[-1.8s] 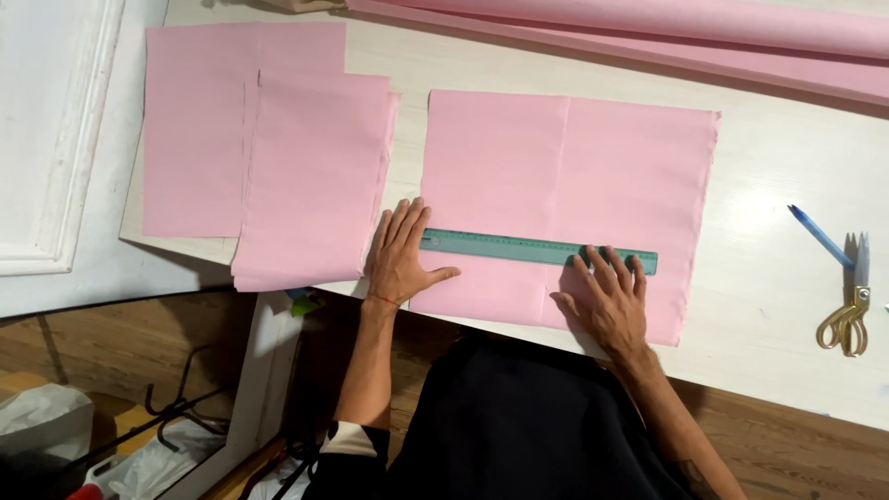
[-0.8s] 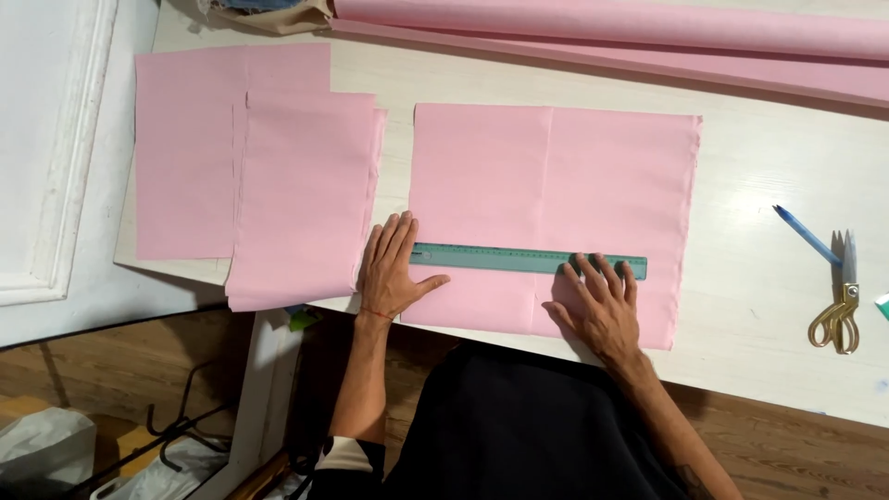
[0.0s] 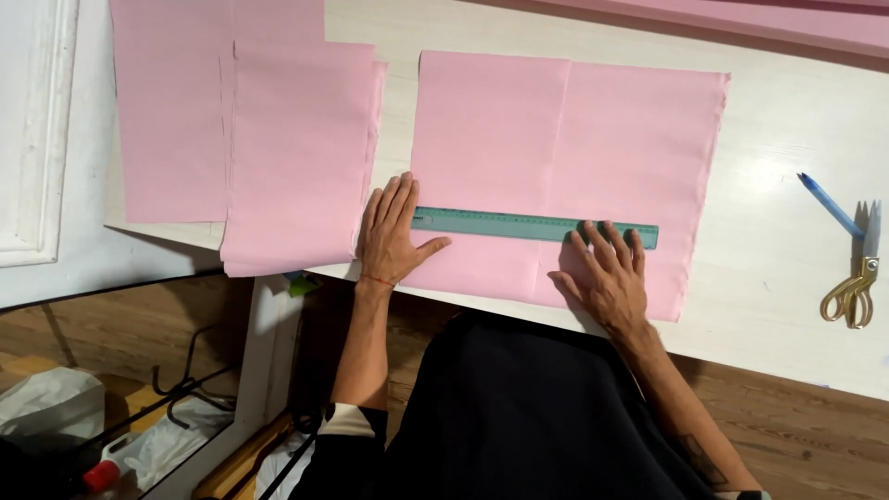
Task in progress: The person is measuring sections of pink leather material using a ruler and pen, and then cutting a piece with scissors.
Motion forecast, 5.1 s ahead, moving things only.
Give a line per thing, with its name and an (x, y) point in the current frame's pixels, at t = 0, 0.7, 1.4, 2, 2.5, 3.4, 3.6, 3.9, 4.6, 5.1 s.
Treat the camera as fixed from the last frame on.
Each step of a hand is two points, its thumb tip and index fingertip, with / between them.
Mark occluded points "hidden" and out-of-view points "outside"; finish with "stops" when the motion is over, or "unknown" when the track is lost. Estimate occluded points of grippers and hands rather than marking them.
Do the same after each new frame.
green straight ruler: (533, 228) (534, 226) (533, 226) (534, 226) (532, 224) (529, 225) (523, 225) (512, 219) stops
gold-handled scissors: (861, 271) (861, 271) (861, 271) (861, 271) (861, 271) (861, 271) (861, 271) (861, 271) (878, 268) (746, 281)
left hand: (451, 243)/(412, 181) (451, 245)/(412, 181) (450, 246)/(413, 180) (452, 245)/(413, 181) (445, 236)/(397, 177) (415, 214)/(392, 179) (415, 218)/(396, 183) (521, 266)/(521, 240) (584, 308)/(584, 280) (582, 296)/(580, 258)
right hand: (554, 277)/(574, 235) (554, 275)/(573, 232) (555, 275)/(573, 232) (554, 276)/(573, 233) (556, 274)/(573, 233) (563, 274)/(576, 235) (633, 254)/(648, 235) (833, 285)/(838, 276) (830, 303)/(880, 299) (676, 301)/(639, 311)

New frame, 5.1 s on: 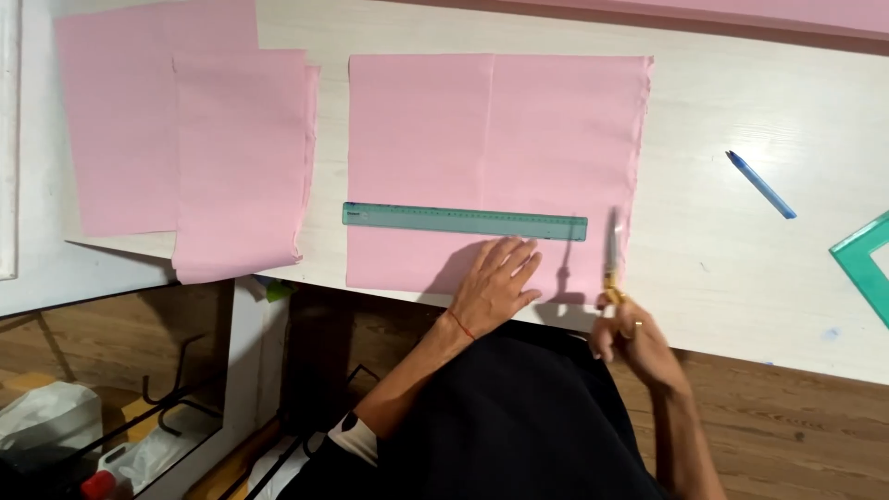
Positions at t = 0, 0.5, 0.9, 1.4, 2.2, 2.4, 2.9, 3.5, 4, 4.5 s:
gold-handled scissors: (611, 279) (679, 274) (766, 267) stops
blue pen: (761, 185) (761, 185) (761, 185) (703, 213) (645, 225) (646, 226) (653, 223) (656, 218) stops
left hand: (540, 296)/(537, 258) (547, 289)/(541, 248) (548, 286)/(539, 247) (551, 283)/(540, 242) (552, 287)/(541, 242) (552, 288)/(542, 243) (553, 289)/(544, 244) (556, 293)/(545, 245) stops
right hand: (631, 299)/(597, 310) (664, 299)/(665, 282) (755, 264)/(764, 250) (719, 208)/(720, 214) (609, 223)/(625, 223) (608, 225)/(625, 224) (613, 223)/(629, 222) (624, 204)/(637, 205) stops

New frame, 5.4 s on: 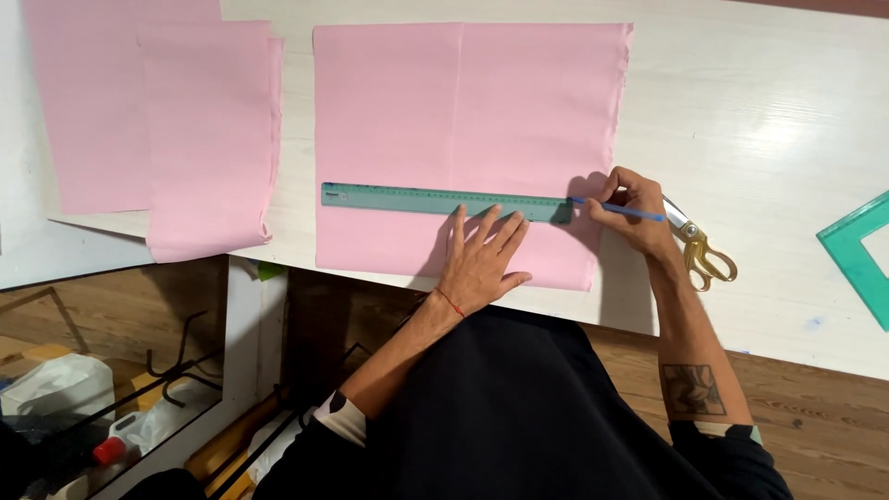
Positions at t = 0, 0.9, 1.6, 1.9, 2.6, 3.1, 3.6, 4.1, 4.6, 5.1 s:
green straight ruler: (446, 203) (445, 203) (442, 208) (436, 207) (340, 142) (475, 212) (483, 203) (557, 218) (609, 230) (691, 229)
gold-handled scissors: (696, 243) (696, 243) (696, 243) (696, 243) (696, 243) (696, 243) (666, 253) (822, 255) stops
blue pen: (618, 208) (617, 210) (731, 192) (790, 222) (790, 222) (790, 222) (790, 222) (808, 201) (773, 208) (704, 244)
green set square: (860, 253) (860, 253) (860, 253) (860, 253) (872, 250) (884, 259) stops
left hand: (532, 279)/(523, 225) (530, 276)/(524, 227) (489, 224)/(501, 212) (484, 220)/(489, 212) (368, 114)/(373, 112) (519, 236)/(527, 228) (492, 219)/(481, 209) (495, 262)/(473, 216) (545, 299)/(538, 250) (580, 292)/(583, 234)
right hand: (587, 203)/(607, 205) (588, 203)/(608, 205) (733, 212)/(721, 196) (806, 239)/(822, 233) (866, 263)/(855, 270) (807, 268)/(840, 265) (656, 271)/(676, 245) (791, 214)/(808, 219) (757, 227)/(744, 223) (697, 252)/(683, 238)

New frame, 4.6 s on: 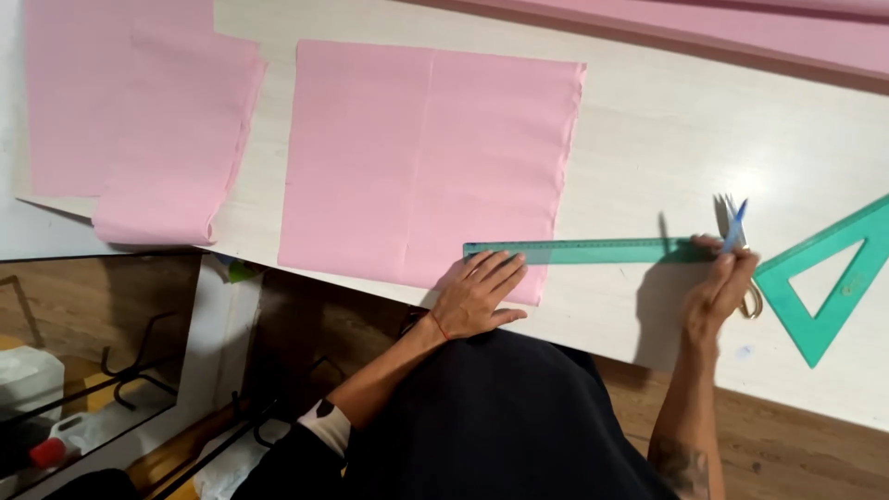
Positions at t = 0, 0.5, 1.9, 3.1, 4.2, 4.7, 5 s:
green straight ruler: (590, 251) (667, 253) (650, 257) (667, 148) (677, 144) stops
blue pen: (733, 231) (665, 255) (644, 255) (652, 126) (670, 68) outside outside
left hand: (526, 315)/(522, 267) (560, 310)/(565, 254) (544, 302)/(534, 246) (555, 234)/(551, 180) (556, 202)/(550, 142) stops
right hand: (729, 256)/(718, 251) (672, 275)/(660, 262) (652, 285)/(644, 269) (657, 177)/(655, 156) (665, 180)/(667, 161) (706, 86)/(697, 91) (571, 118)/(585, 113)

